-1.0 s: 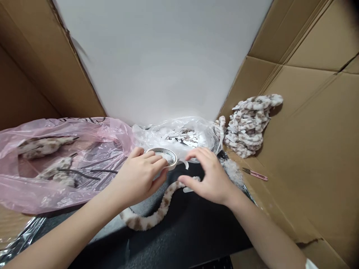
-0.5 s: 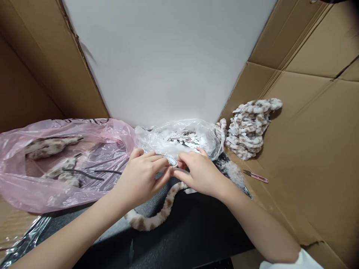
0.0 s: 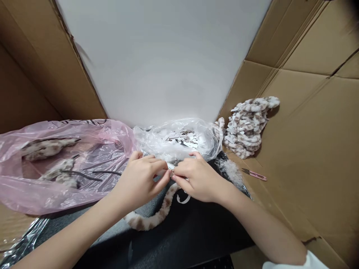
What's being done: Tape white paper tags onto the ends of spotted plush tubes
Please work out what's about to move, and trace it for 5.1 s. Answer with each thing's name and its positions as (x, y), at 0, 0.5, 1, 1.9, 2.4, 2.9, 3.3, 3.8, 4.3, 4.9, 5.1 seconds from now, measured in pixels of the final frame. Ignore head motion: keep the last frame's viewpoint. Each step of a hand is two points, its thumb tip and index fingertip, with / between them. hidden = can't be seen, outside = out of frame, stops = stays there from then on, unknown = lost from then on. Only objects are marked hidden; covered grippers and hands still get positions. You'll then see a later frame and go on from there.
roll of white tape: (164, 167) (157, 170) (149, 174) stops
strip of white tape: (172, 173) (201, 186) (214, 156) (204, 159) (198, 164) (194, 164) (204, 174) (193, 204) (196, 181) (180, 202) (191, 198)
left hand: (171, 172)/(163, 179) (169, 169)/(155, 179) (154, 178)/(150, 183) (184, 188)/(183, 190) (191, 185)/(189, 189) (193, 193)/(187, 192) (189, 185)/(184, 188) (190, 186)/(185, 186) (188, 186)/(183, 187) (190, 185)/(183, 186) (190, 184)/(183, 186)
right hand: (174, 175)/(180, 184) (202, 183)/(205, 186) (209, 183)/(215, 162) (193, 181)/(205, 165) (192, 190)/(203, 169) (190, 192)/(200, 171) (216, 177)/(213, 178) (188, 188)/(190, 199) (191, 188)/(197, 180) (189, 196)/(187, 196) (190, 192)/(192, 190)

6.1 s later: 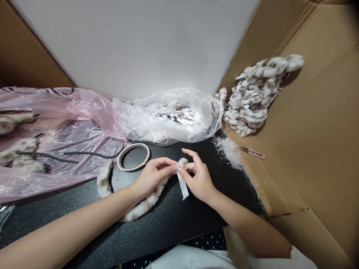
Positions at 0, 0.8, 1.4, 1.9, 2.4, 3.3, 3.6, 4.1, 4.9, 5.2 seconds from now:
spotted plush tube: (138, 211) (129, 200) (122, 203) (124, 203) (124, 203) (126, 200) (129, 198) (127, 197) (124, 199) (139, 203)
strip of white tape: (183, 185) (179, 178) (177, 172) (180, 166) (181, 167) (182, 166) (183, 166) (182, 167) (180, 172) (178, 177)
white oblong paper tag: hidden hidden (196, 196) (189, 191) (187, 187) (187, 187) (186, 190) (186, 189) (183, 188) (182, 187)
left hand: (180, 168)/(179, 168) (181, 185)/(187, 189) (181, 203)/(191, 202) (181, 186)/(188, 189) (180, 180)/(180, 184) (177, 179)/(185, 178) (179, 178)/(183, 180) (181, 179)/(182, 183) (179, 176)/(174, 177) (180, 179)/(175, 180)
right hand: (178, 170)/(180, 152) (187, 165)/(186, 167) (177, 181)/(179, 184) (178, 173)/(180, 175) (179, 174)/(182, 174) (181, 172)/(184, 172) (181, 172)/(184, 173) (181, 173)/(184, 175) (178, 177)/(182, 181) (180, 177)/(180, 183)

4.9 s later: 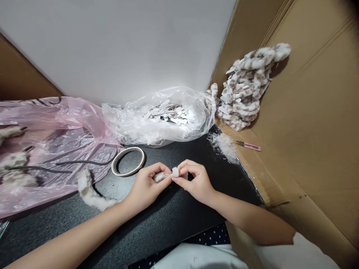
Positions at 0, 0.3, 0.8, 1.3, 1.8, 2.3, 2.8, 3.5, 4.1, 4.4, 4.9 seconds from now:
spotted plush tube: (119, 205) (135, 207) (136, 211) (118, 205) (115, 204) (116, 206) (118, 206) (114, 209) (106, 207) (108, 208) (114, 206)
strip of white tape: (175, 172) (173, 178) (172, 178) (177, 187) (176, 184) (173, 180) (173, 179) (174, 182) (177, 184) (171, 182) (176, 185)
white oblong paper tag: (179, 188) (178, 187) hidden hidden hidden hidden hidden hidden (185, 198) (175, 206) (182, 198)
left hand: (174, 176)/(170, 177) (175, 179)/(171, 181) (173, 177)/(166, 180) (171, 181)/(168, 186) (167, 181)/(169, 188) (169, 178)/(167, 182) (170, 177)/(166, 178) (175, 186)/(176, 186) (172, 202)/(177, 202) (171, 206)/(182, 205) (171, 191)/(177, 193)
right hand: (173, 178)/(177, 181) (176, 178)/(175, 183) (176, 180)/(172, 185) (175, 190)/(178, 173) (173, 187)/(181, 190) (173, 185)/(176, 191) (172, 186)/(182, 191) (173, 187)/(185, 191) (179, 178)/(175, 178) (172, 180)/(175, 190) (174, 179)/(172, 182)

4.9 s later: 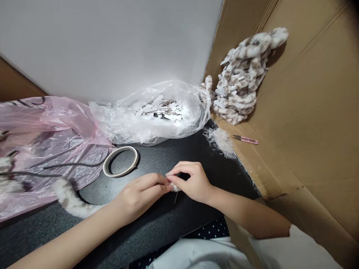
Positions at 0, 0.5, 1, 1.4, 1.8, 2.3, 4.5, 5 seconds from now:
spotted plush tube: (104, 210) (97, 215) (95, 217) (93, 215) (95, 215) (96, 215) (124, 194) (128, 192)
white oblong paper tag: (176, 197) (179, 192) (173, 189) hidden hidden hidden (185, 192) (185, 181)
left hand: (165, 190)/(171, 192) (168, 183)/(168, 187) (167, 180)/(164, 187) (164, 181)/(165, 188) (163, 183)/(164, 191) (164, 179)/(163, 186) (171, 183)/(174, 180) (161, 180)/(163, 178)
right hand: (168, 177)/(166, 181) (167, 180)/(172, 182) (167, 184)/(170, 185) (168, 182)/(172, 186) (168, 184)/(173, 180) (165, 184)/(171, 186) (168, 186)/(176, 173) (170, 188)/(175, 173)

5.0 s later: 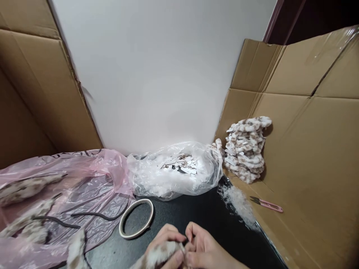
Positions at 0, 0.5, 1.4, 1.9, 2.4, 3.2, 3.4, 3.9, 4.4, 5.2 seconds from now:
spotted plush tube: (141, 263) (143, 210) (150, 243) (123, 226) (118, 240) (169, 235) (160, 259) (171, 246) (170, 236) (172, 246)
strip of white tape: hidden hidden (191, 213) (192, 215) (185, 228) (182, 238) (186, 231) (186, 233) (185, 235) (186, 242)
white oblong paper tag: (205, 258) (204, 242) (206, 226) (207, 220) (204, 225) (200, 242) (205, 225) (195, 251) (194, 248) (194, 243)
left hand: (180, 250)/(179, 248) (89, 166)/(74, 179) (168, 214)/(167, 214) unknown
right hand: (190, 264)/(192, 242) (204, 218)/(203, 216) (195, 219)/(196, 215) (201, 226)/(202, 214) (196, 245)/(197, 229) (191, 256)/(192, 234) (199, 243)/(197, 223) (187, 261)/(187, 244) (187, 250)/(192, 236) (184, 247)/(193, 249)

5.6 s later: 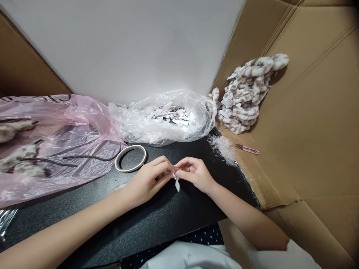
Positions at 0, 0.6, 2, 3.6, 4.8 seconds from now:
spotted plush tube: (160, 178) (157, 171) (162, 155) hidden hidden
strip of white tape: (174, 176) (171, 169) (175, 160) hidden hidden
white oblong paper tag: (177, 185) (167, 178) (177, 171) hidden hidden
left hand: (171, 173)/(174, 177) (171, 170)/(170, 170) (172, 169)/(166, 180) unknown
right hand: (177, 171)/(176, 168) (174, 176)/(176, 166) (179, 165)/(183, 161) unknown

